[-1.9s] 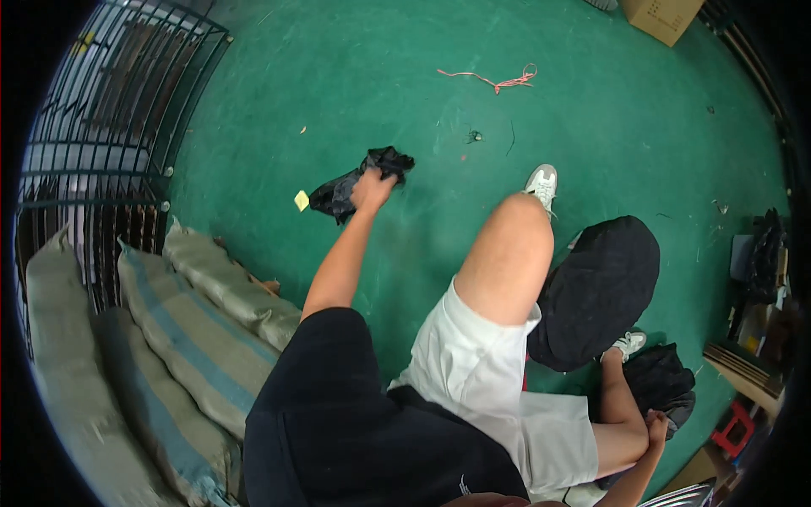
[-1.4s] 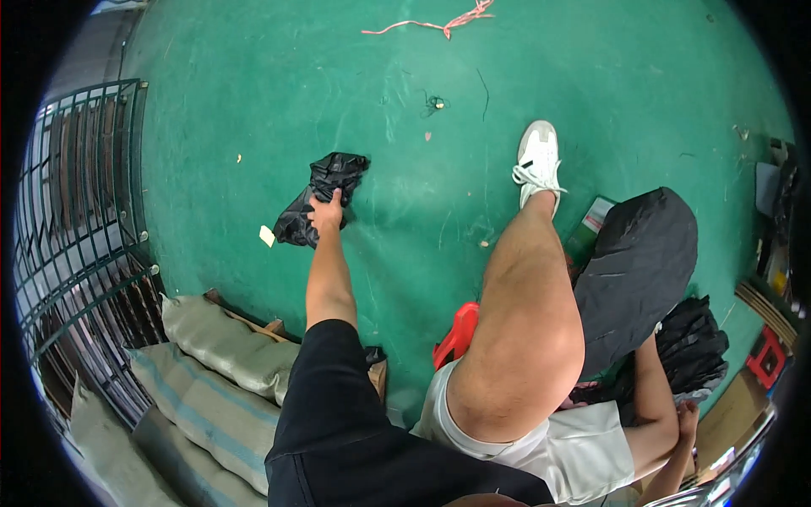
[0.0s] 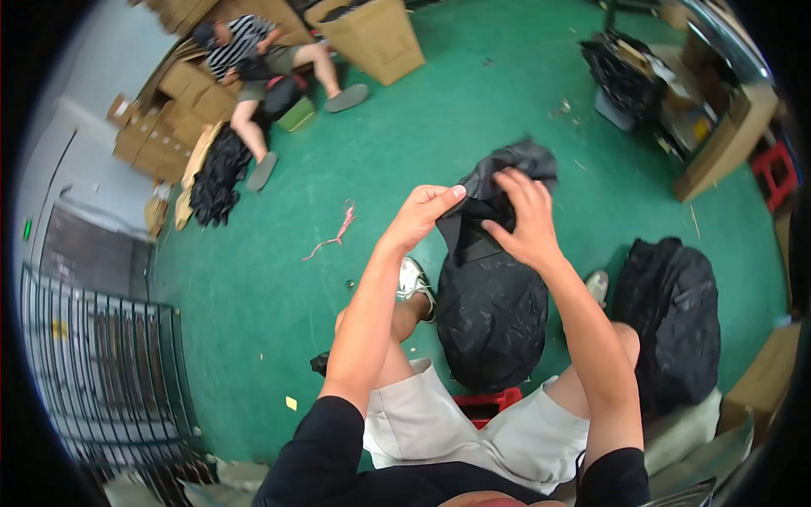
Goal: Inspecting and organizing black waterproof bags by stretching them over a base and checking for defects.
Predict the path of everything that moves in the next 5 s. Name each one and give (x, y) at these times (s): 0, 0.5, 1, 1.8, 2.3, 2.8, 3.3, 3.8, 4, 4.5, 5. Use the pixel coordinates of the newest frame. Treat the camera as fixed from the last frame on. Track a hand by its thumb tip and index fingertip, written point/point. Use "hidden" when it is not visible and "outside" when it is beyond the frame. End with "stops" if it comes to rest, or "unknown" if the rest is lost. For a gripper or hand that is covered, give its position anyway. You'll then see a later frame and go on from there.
black waterproof bag: (497, 188) (492, 207) (533, 178) (510, 218) (491, 220) (522, 228) (516, 230) (507, 220) (507, 228) (515, 225) (501, 210)
left hand: (454, 190)/(458, 211) (487, 214)/(480, 219) (515, 236)/(503, 243) (491, 219)/(500, 216) (454, 191)/(477, 178) (520, 223)/(497, 170) (469, 188)/(469, 178) (458, 176)/(476, 182) (450, 168)/(477, 180) (462, 172)/(475, 183) (436, 176)/(451, 153)
right hand: (494, 217)/(505, 184) (504, 214)/(503, 189) (554, 192)/(541, 172) (494, 293)/(473, 276) (529, 205)/(544, 180) (542, 201)/(529, 196) (545, 196)/(545, 196) (548, 198)/(538, 199) (553, 198)/(537, 200) (556, 194)/(540, 198) (564, 229)/(542, 197)

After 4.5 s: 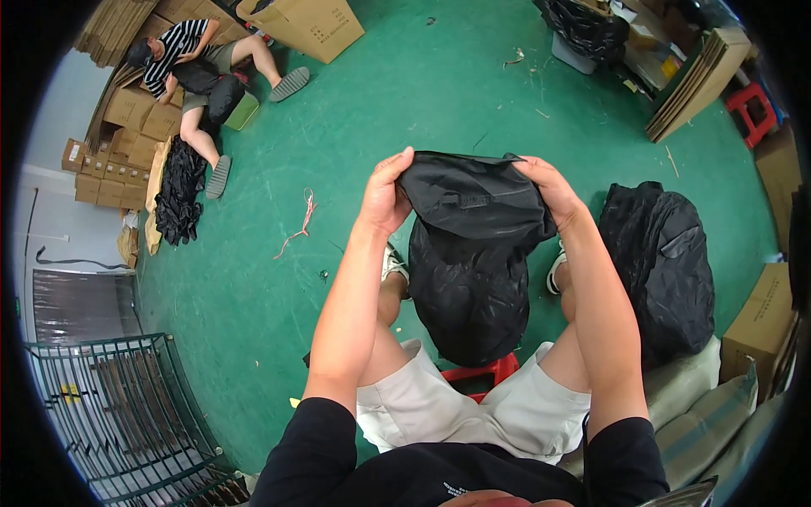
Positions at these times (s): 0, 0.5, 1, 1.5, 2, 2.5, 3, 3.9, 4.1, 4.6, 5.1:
black waterproof bag: (474, 200) (454, 189) (451, 190) (468, 190) (477, 178) (468, 168) (477, 171) (457, 165) (436, 155) (461, 256) (468, 264)
left hand: (406, 150)/(423, 159) (377, 161)/(390, 132) (378, 153)/(406, 149) (360, 152)/(393, 152) (393, 182)/(401, 145) (354, 148)/(390, 142) (375, 142)/(419, 143) (382, 152)/(404, 146) (350, 148)/(372, 135) (409, 270)/(415, 269) (436, 290)/(431, 285)
right hand: (516, 157)/(499, 164) (529, 200)/(499, 166) (515, 164)/(501, 160) (528, 152)/(517, 156) (577, 154)/(529, 142) (570, 141)/(528, 134) (549, 143)/(528, 138) (510, 132)/(499, 130) (506, 122)/(495, 119) (503, 249)/(509, 250) (522, 266)/(519, 272)

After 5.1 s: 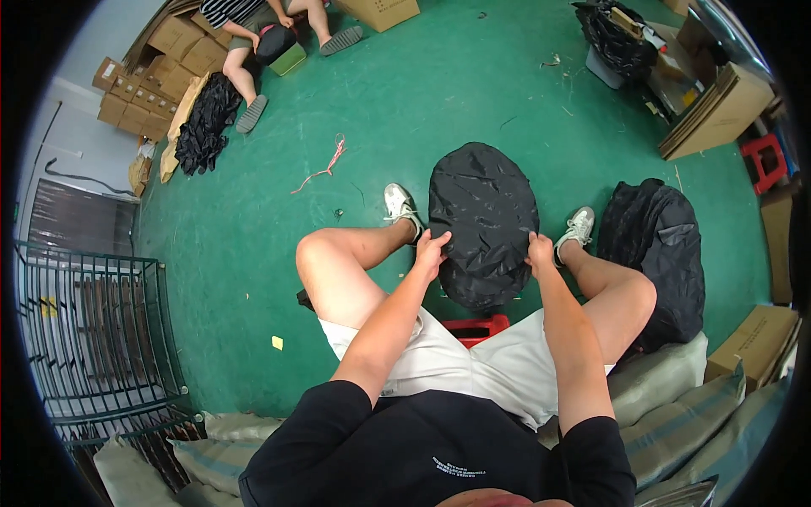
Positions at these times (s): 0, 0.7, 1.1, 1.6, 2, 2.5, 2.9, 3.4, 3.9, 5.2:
black waterproof bag: (304, 299) (304, 299) (304, 299) (304, 299) (304, 299) (304, 299) (304, 299) (304, 299) (304, 299) (322, 292)
left hand: (450, 232)/(446, 229) (436, 243)/(433, 246) (462, 259)/(459, 264) (472, 262)/(468, 267) (468, 275)/(462, 284) (476, 171)/(456, 149) (512, 189)/(500, 164) (495, 247)/(485, 219) (480, 310)/(484, 290) (321, 292)/(316, 295)
right hand: (531, 232)/(527, 238) (522, 255)/(518, 262) (511, 253)/(518, 261) (508, 259)/(519, 265) (511, 274)/(514, 286) (510, 281)/(512, 292) (511, 290)/(514, 301) (511, 283)/(516, 293) (611, 213)/(617, 213) (629, 253)/(635, 262)

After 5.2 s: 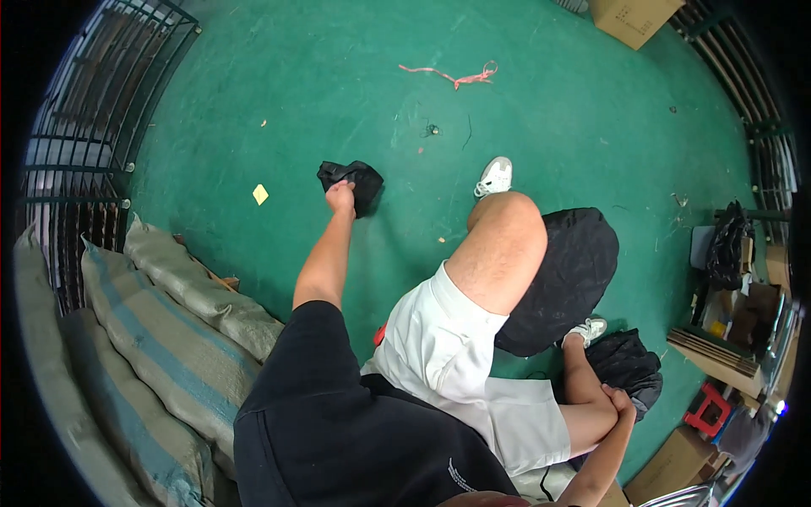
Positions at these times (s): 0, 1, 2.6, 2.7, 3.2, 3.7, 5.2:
black waterproof bag: (354, 185) (692, 280) (686, 253) (680, 248) (677, 264) (675, 258) (672, 296)
left hand: (352, 184)/(344, 182) (694, 274)/(692, 257) (684, 182)/(682, 185) (679, 175)/(668, 188) (682, 209)/(677, 200) (675, 203)/(668, 218) (652, 260)/(651, 268)
right hand: (604, 386)/(600, 393) (646, 286)/(664, 277) (671, 293)/(684, 276) (668, 287)/(679, 273) (673, 277)/(668, 277) (670, 283)/(678, 270) unknown

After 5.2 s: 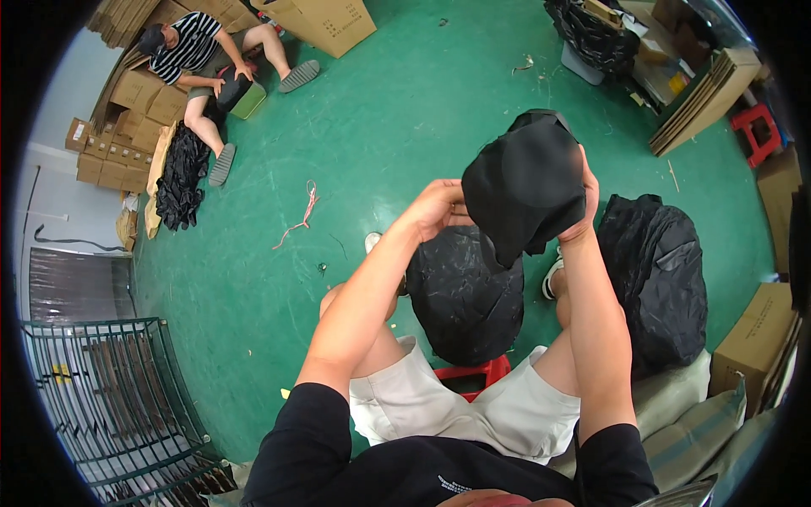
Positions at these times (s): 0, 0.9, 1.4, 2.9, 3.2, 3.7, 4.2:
black waterproof bag: (523, 184) (524, 184) (478, 185) (479, 169) (470, 163) (492, 161) (470, 160)
left hand: (473, 188)/(484, 192) (479, 194)/(490, 191) (385, 141)/(403, 141) (389, 162)/(390, 114) (347, 148)/(360, 109) (407, 143)/(426, 137) (367, 132)/(391, 124)

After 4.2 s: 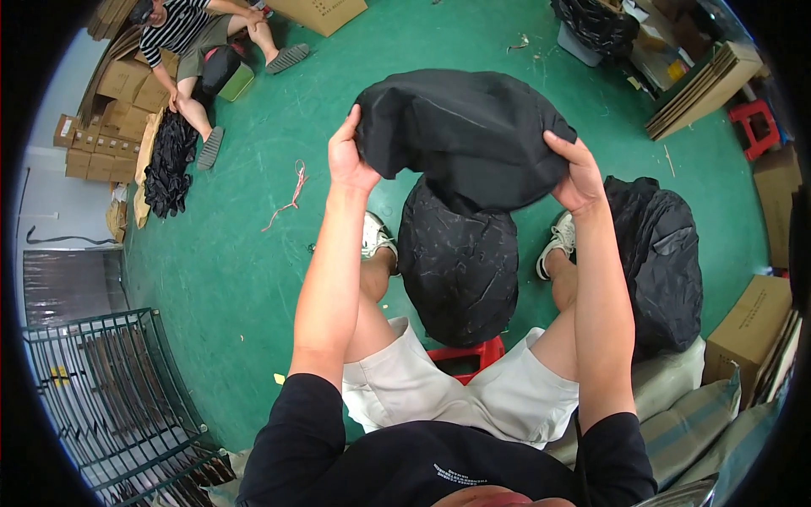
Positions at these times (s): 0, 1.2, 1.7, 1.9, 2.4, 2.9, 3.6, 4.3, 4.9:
black waterproof bag: (464, 137) (457, 145) (430, 167) (450, 215) (455, 242) (461, 240) (459, 246) (458, 253) (457, 246)
left hand: (356, 109)/(382, 99) (400, 118)/(410, 115) (372, 143)/(382, 142) (394, 176)/(400, 179) (411, 262)/(416, 265) (434, 278)/(427, 287) (430, 289)/(425, 293) (457, 249)/(431, 226) unknown
right hand: (558, 127)/(534, 118) (517, 130)/(508, 124) (487, 159)/(487, 154) (494, 194)/(500, 186) (505, 252)/(508, 251) (508, 267)/(505, 276) (506, 282)/(505, 289) (507, 286)/(513, 287) (474, 245)/(488, 217)

